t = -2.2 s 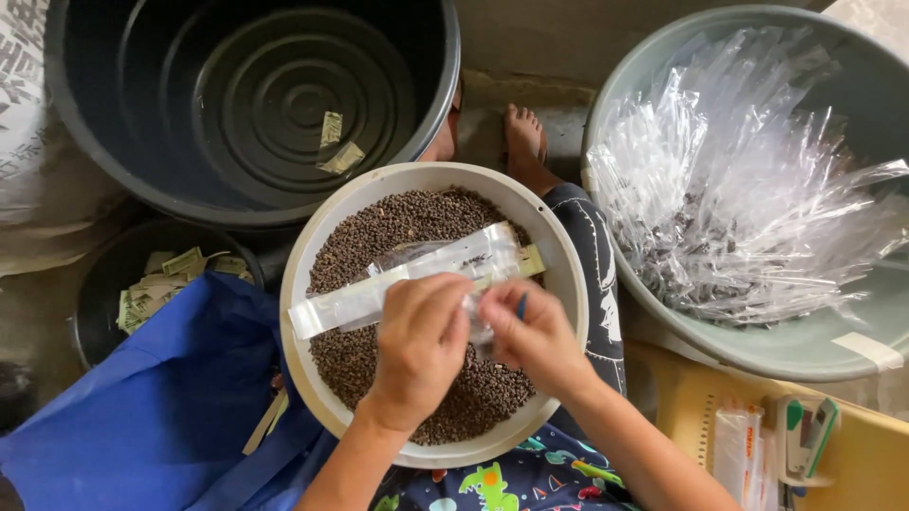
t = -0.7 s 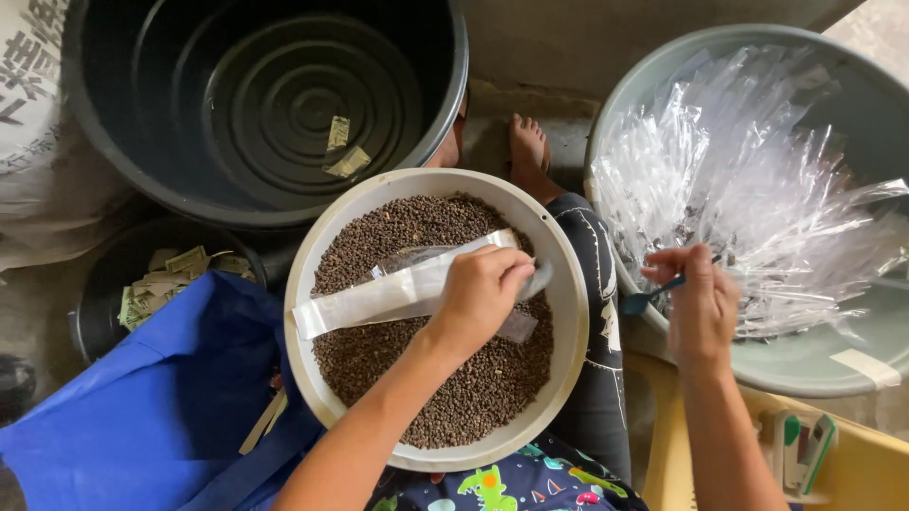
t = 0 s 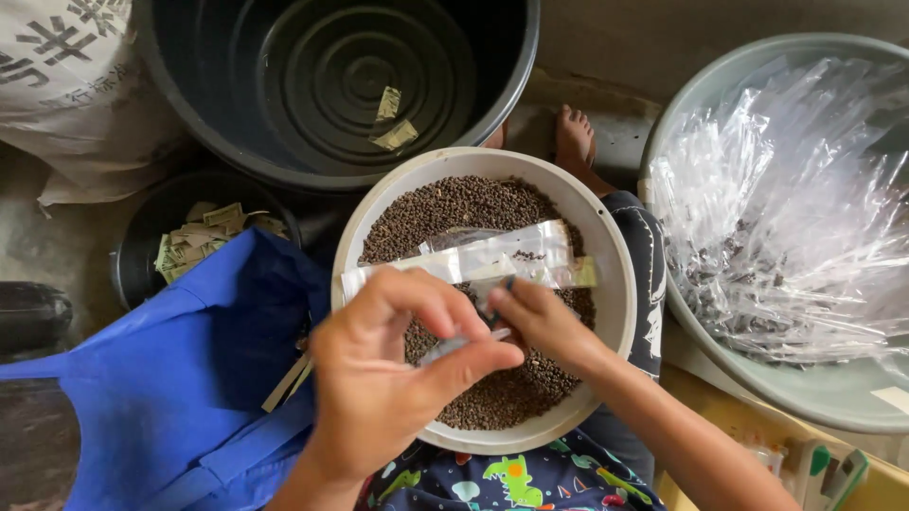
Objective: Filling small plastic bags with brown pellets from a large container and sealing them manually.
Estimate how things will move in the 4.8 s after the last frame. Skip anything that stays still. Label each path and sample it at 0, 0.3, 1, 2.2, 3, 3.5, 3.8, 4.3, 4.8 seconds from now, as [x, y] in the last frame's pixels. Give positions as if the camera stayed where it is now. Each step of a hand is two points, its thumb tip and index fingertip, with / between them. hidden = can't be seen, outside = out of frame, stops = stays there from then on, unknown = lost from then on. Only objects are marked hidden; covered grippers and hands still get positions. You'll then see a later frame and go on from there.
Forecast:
small blue plastic spoon: [500, 291] [559, 300] hidden [592, 315] [752, 289] [593, 296] [482, 302] [620, 278] [608, 331]
small clear plastic bag: [457, 343] [493, 364] [551, 297] [531, 325] hidden hidden hidden hidden hidden
small clear plastic bag: hidden hidden hidden hidden hidden [524, 294] [444, 376] [473, 324] [551, 302]
left hand: [507, 365]/[444, 335] [540, 382]/[516, 352] [541, 326]/[551, 327] [542, 331]/[544, 323] [570, 286]/[575, 283] [593, 311]/[597, 297] [478, 352]/[396, 301] [554, 339]/[536, 303] [617, 368]/[581, 258]
right hand: [496, 295]/[491, 312] [570, 266]/[556, 294] [595, 268]/[586, 261] [548, 315]/[542, 330] [732, 274]/[762, 259] [546, 295]/[535, 257] [480, 326]/[476, 334] [626, 278]/[598, 283] [558, 332]/[555, 321]

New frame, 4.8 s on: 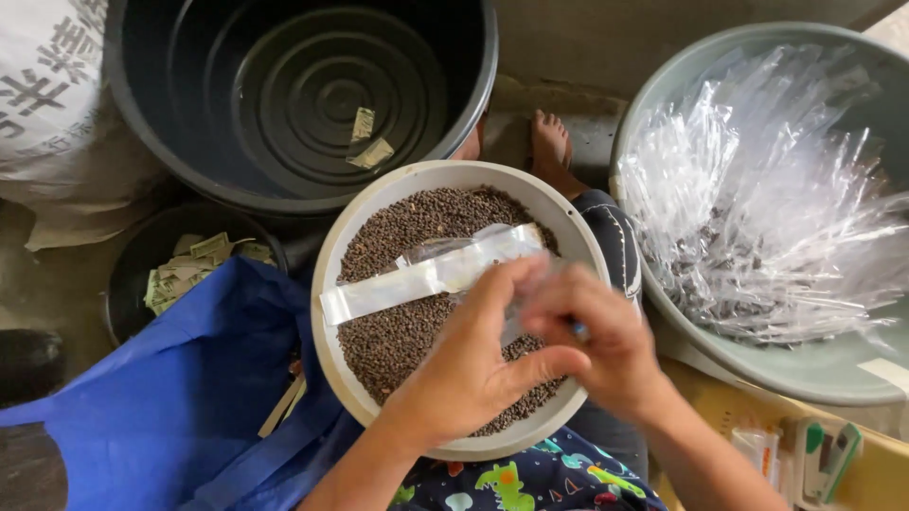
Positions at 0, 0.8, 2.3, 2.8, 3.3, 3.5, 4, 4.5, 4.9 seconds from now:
small blue plastic spoon: [578, 329] [559, 287] hidden [547, 294] [495, 299] [542, 297] hidden hidden hidden
small clear plastic bag: hidden hidden hidden [525, 266] [414, 354] [437, 371] [487, 296] [523, 285] [540, 276]
left hand: [577, 366]/[543, 261] [525, 312]/[532, 309] [545, 280]/[557, 280] [549, 258]/[555, 262] [469, 368]/[421, 344] [515, 380]/[495, 359] [527, 316]/[472, 278] [520, 298]/[505, 239] [487, 263]/[496, 268]
right hand: [529, 334]/[528, 324] [527, 285]/[549, 287] [707, 274]/[728, 266] [559, 277]/[549, 236] [484, 299]/[483, 323] [548, 257]/[534, 290] [488, 350]/[478, 320] [563, 301]/[559, 265] [615, 282]/[611, 296]

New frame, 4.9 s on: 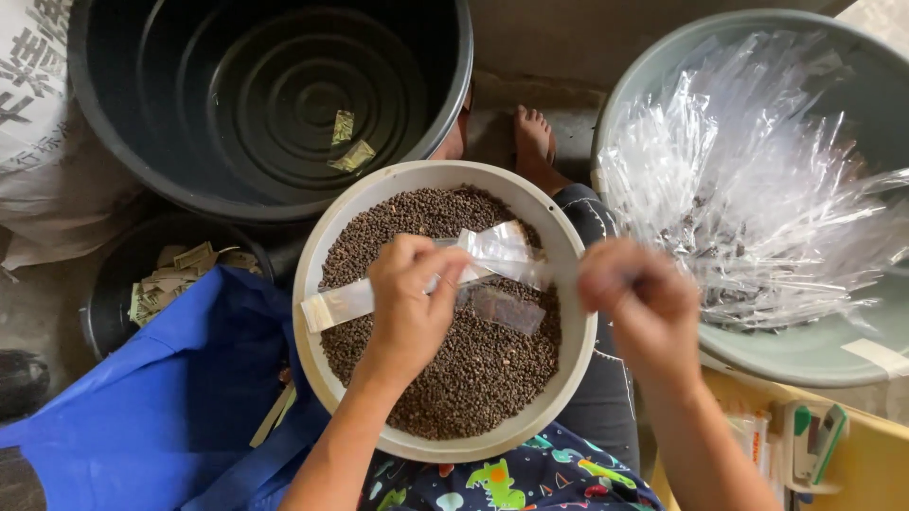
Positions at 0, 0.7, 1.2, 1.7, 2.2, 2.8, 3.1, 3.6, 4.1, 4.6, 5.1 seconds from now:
small blue plastic spoon: hidden hidden [554, 316] [615, 286] [665, 261] [645, 273] [632, 280] [569, 282] [502, 284] [537, 293] [576, 302]
small clear plastic bag: [518, 270] [476, 311] [503, 317] hidden hidden hidden hidden hidden hidden hidden hidden
small clear plastic bag: hidden hidden hidden hidden hidden [511, 307] [519, 312] [428, 308] [429, 368] [461, 303] [469, 280]
left hand: [465, 259]/[475, 264] [475, 288]/[481, 281] [511, 312]/[513, 323] [535, 213]/[543, 201] [455, 264]/[461, 262] [505, 320]/[513, 329] [509, 307]/[515, 311] [435, 340]/[413, 324] [471, 378]/[451, 366] [451, 323]/[399, 296] [430, 258]/[440, 261]
right hand: [592, 273]/[589, 286] [487, 319]/[490, 338] [514, 311]/[512, 291] [651, 260]/[651, 265] [637, 243]/[647, 225] [590, 265]/[598, 243] [619, 260]/[583, 267] [457, 319]/[438, 300] [504, 249]/[494, 272] [458, 337]/[447, 310] [532, 301]/[530, 314]

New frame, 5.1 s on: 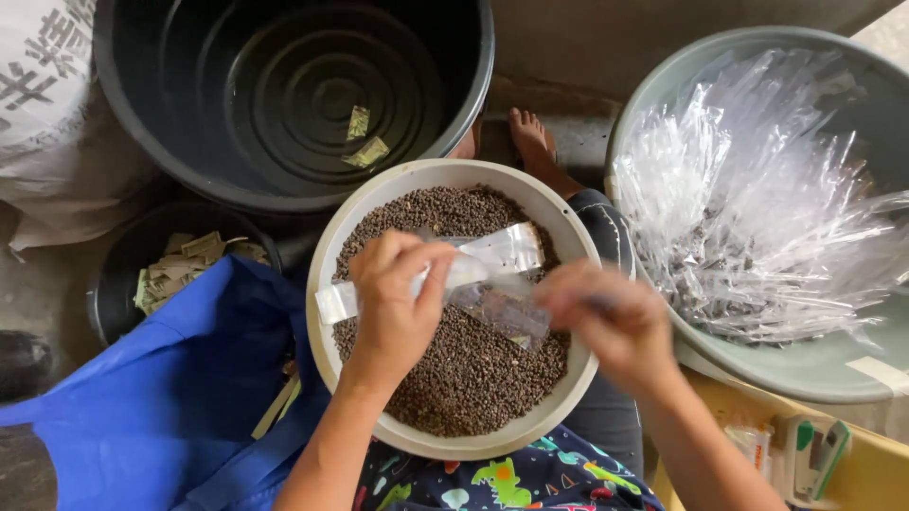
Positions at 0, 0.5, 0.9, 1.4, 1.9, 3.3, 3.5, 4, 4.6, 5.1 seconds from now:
small blue plastic spoon: [596, 304] [533, 277] [544, 319] [534, 347] hidden hidden hidden hidden [526, 281] [551, 317]
small clear plastic bag: [490, 278] [503, 302] [492, 324] [441, 266] hidden hidden hidden hidden hidden hidden
small clear plastic bag: hidden hidden hidden hidden [500, 313] [472, 300] [457, 316] [481, 339] [492, 310] [498, 327]
left hand: [452, 255]/[462, 258] [493, 299]/[505, 293] [485, 313]/[489, 301] [357, 184]/[363, 191] [516, 326]/[524, 332] [494, 307]/[461, 265] [501, 331]/[472, 306] [433, 268]/[444, 259] [486, 322]/[504, 307] [488, 325]/[482, 314]
right hand: [552, 301]/[550, 314] [504, 278]/[519, 279] [520, 321]/[518, 348] [499, 339]/[505, 351] [726, 249]/[710, 241] [466, 360]/[472, 356] [485, 335]/[467, 301] [498, 357]/[485, 345] [508, 286]/[509, 292] [530, 328]/[524, 358]

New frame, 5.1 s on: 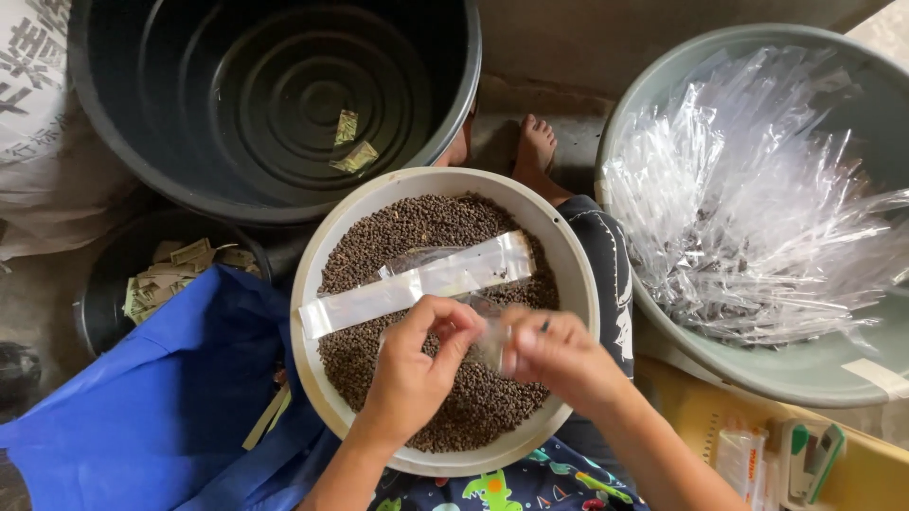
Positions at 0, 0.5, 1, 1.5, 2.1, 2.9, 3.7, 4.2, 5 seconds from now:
small blue plastic spoon: [544, 328] [615, 296] [660, 276] [692, 262] [607, 301] [608, 309] [523, 382] [497, 352] [522, 293]
small clear plastic bag: [490, 338] [423, 310] [729, 221] hidden hidden hidden hidden hidden hidden
small clear plastic bag: hidden [498, 319] [509, 323] [494, 353] [486, 331] [569, 299] [457, 305] [443, 299] [476, 330]
left hand: [480, 336]/[473, 325] [356, 254]/[366, 258] [519, 355]/[515, 333] [438, 306]/[435, 300] [481, 287]/[484, 284] [492, 345]/[505, 305] [385, 243]/[382, 242] [458, 289]/[461, 276] [479, 376]/[449, 360]
right hand: [523, 339]/[517, 369] [490, 367]/[486, 372] [751, 248]/[761, 246] [682, 262]/[696, 248] [619, 271]/[595, 280] [637, 279]/[623, 280] [526, 380]/[513, 378] [512, 328]/[497, 273] [527, 268]/[519, 291]

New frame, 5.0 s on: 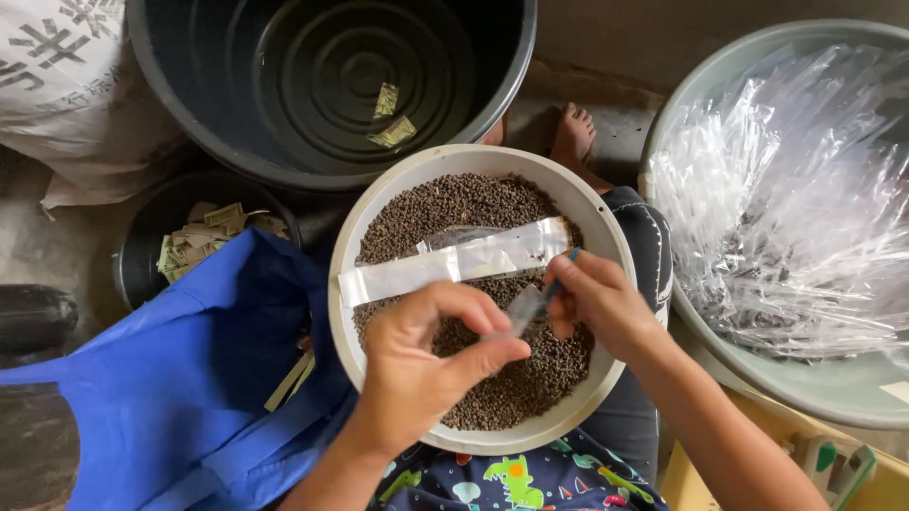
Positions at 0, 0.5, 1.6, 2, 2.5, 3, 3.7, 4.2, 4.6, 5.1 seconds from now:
small blue plastic spoon: [554, 284] [655, 261] [582, 279] [560, 313] [588, 332] [616, 351] [675, 295] [623, 294] [571, 292] hidden
small clear plastic bag: [520, 312] [509, 359] [549, 301] [518, 315] [536, 293] [531, 251] hidden hidden hidden hidden
small clear plastic bag: hidden hidden hidden hidden hidden hidden [529, 250] [492, 346] [506, 386] [554, 297]
left hand: [522, 358]/[494, 339] [560, 334]/[548, 305] [525, 311]/[545, 296] [527, 314]/[528, 291] [543, 329]/[542, 323] [477, 162]/[485, 171] [539, 257]/[540, 258] [481, 453]/[435, 417] [538, 382]/[518, 363] [561, 303]/[535, 271]
right hand: [561, 259]/[552, 282] [685, 256]/[656, 255] [572, 283]/[552, 256] [525, 328]/[527, 324] [547, 308]/[545, 279] [582, 330]/[578, 342] [718, 259]/[674, 269] [516, 298]/[513, 304] [587, 256]/[568, 276] [517, 347]/[525, 348]

